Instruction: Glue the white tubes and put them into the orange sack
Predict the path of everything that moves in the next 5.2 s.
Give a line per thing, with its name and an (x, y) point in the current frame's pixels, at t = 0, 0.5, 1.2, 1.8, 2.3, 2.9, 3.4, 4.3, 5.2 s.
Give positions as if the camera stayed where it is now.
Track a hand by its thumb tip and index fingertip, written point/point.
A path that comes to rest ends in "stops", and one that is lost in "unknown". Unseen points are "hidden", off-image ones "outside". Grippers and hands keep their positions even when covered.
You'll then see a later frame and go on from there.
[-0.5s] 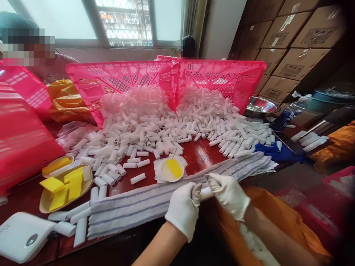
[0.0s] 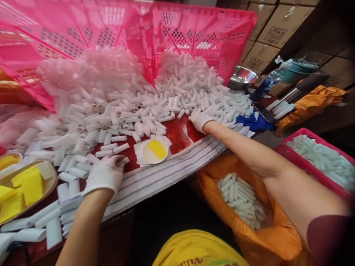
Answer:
white plastic tube: (123, 163) (123, 154) (134, 144) (127, 148) (132, 155) (148, 162) (172, 170) hidden hidden
white plastic tube: hidden (193, 116) (159, 144) (161, 147) (163, 152) (168, 155) (185, 165) hidden hidden
white plastic tube: (121, 149) (121, 149) (121, 149) (121, 149) (121, 149) (121, 149) (121, 149) (130, 149) (134, 153)
white plastic tube: hidden hidden hidden hidden hidden hidden hidden (173, 138) (160, 145)
left hand: (127, 160)/(123, 159) (130, 154)/(125, 153) (139, 147)/(137, 145) (136, 149)/(134, 146) (142, 156)/(138, 151) (160, 162)/(158, 157) (170, 160)/(175, 163) (134, 150)/(131, 146) (139, 151)/(137, 148)
right hand: (189, 122)/(189, 119) (190, 118)/(189, 115) (162, 144)/(163, 144) (166, 147)/(163, 145) (167, 152)/(165, 151) (170, 147)/(173, 152) (186, 152)/(188, 161) (175, 136)/(170, 132) (166, 144)/(162, 141)

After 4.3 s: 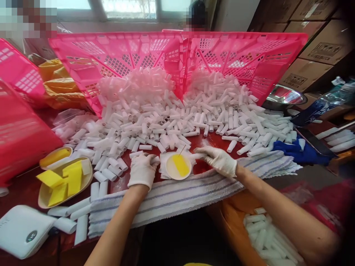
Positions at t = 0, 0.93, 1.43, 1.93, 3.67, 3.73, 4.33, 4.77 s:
white plastic tube: (154, 160) (158, 165) (161, 172) (178, 183) hidden hidden hidden hidden
white plastic tube: (198, 156) (184, 161) (186, 169) (194, 178) hidden hidden hidden hidden
white plastic tube: (232, 146) (232, 146) (232, 146) (232, 146) (224, 143) (222, 144) (183, 161) (184, 165)
white plastic tube: hidden (138, 160) (138, 160) (138, 160) (144, 161) (146, 162) (153, 166) (153, 167)
left hand: (158, 161)/(155, 157) (165, 165)/(161, 160) (166, 172)/(163, 167) (186, 186)/(182, 177) (150, 163)/(149, 158) (152, 163)/(152, 160) (155, 165)/(153, 162) (157, 167)/(156, 165)
right hand: (200, 155)/(196, 150) (191, 162)/(186, 157) (192, 171)/(189, 172) (201, 170)/(198, 171) (221, 145)/(222, 144) (219, 146)/(219, 145) (190, 162)/(188, 160) (192, 167)/(186, 163)

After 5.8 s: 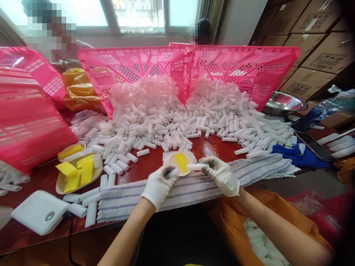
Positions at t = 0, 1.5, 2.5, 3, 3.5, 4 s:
white plastic tube: (143, 153) (154, 159) (157, 165) (158, 166) (174, 173) (182, 184)
white plastic tube: (242, 151) hidden (186, 160) (187, 166) (194, 168) (193, 182)
left hand: (180, 175)/(176, 169) (156, 159)/(153, 157) (160, 165)/(159, 162) (164, 165)/(159, 161) (181, 174)/(177, 166) (184, 171)/(186, 187)

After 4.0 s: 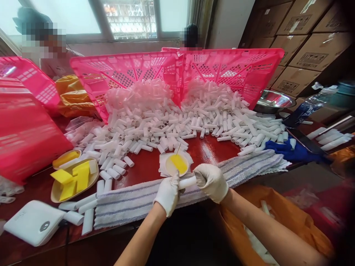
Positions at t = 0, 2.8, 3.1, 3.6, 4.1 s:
thin dark stick: (179, 149) (185, 167) (187, 168) (176, 168) (183, 161)
left hand: (180, 171)/(183, 188) (183, 183)/(171, 157) stops
right hand: (195, 173)/(196, 179) (193, 157)/(193, 161) (194, 159)/(195, 161) (176, 164)/(175, 164) (189, 153)/(191, 156)

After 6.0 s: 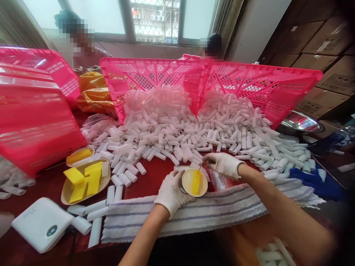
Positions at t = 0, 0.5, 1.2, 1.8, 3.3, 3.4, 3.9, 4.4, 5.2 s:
white plastic tube: hidden hidden (165, 172) (166, 174) (169, 189) (169, 189) (169, 189) (169, 185) (167, 183)
white plastic tube: hidden hidden hidden (223, 166) (209, 172) (208, 172) (198, 174) (196, 181) (198, 186)
left hand: (194, 201)/(185, 171) (179, 154)/(179, 146) (167, 169)/(166, 163) (169, 174)/(169, 167) unknown
right hand: (205, 164)/(201, 164) (201, 125)/(204, 122) (241, 169)/(241, 172) (222, 169)/(224, 167) (210, 172)/(208, 168) (209, 174)/(207, 169) (205, 172)/(200, 172) (202, 184)/(197, 177) (202, 189)/(202, 183)

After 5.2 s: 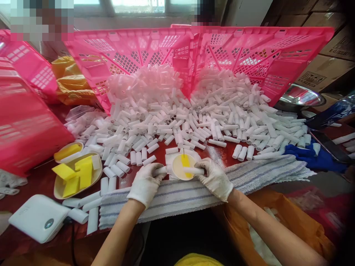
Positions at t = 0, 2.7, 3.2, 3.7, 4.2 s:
white plastic tube: (149, 160) (153, 163) (157, 166) (156, 165) (161, 171)
white plastic tube: hidden hidden (189, 162) (191, 166) (192, 173)
left hand: (165, 172)/(163, 167) (153, 163)/(153, 157) (160, 166)/(159, 163) (160, 166)/(157, 161) (167, 170)/(163, 166)

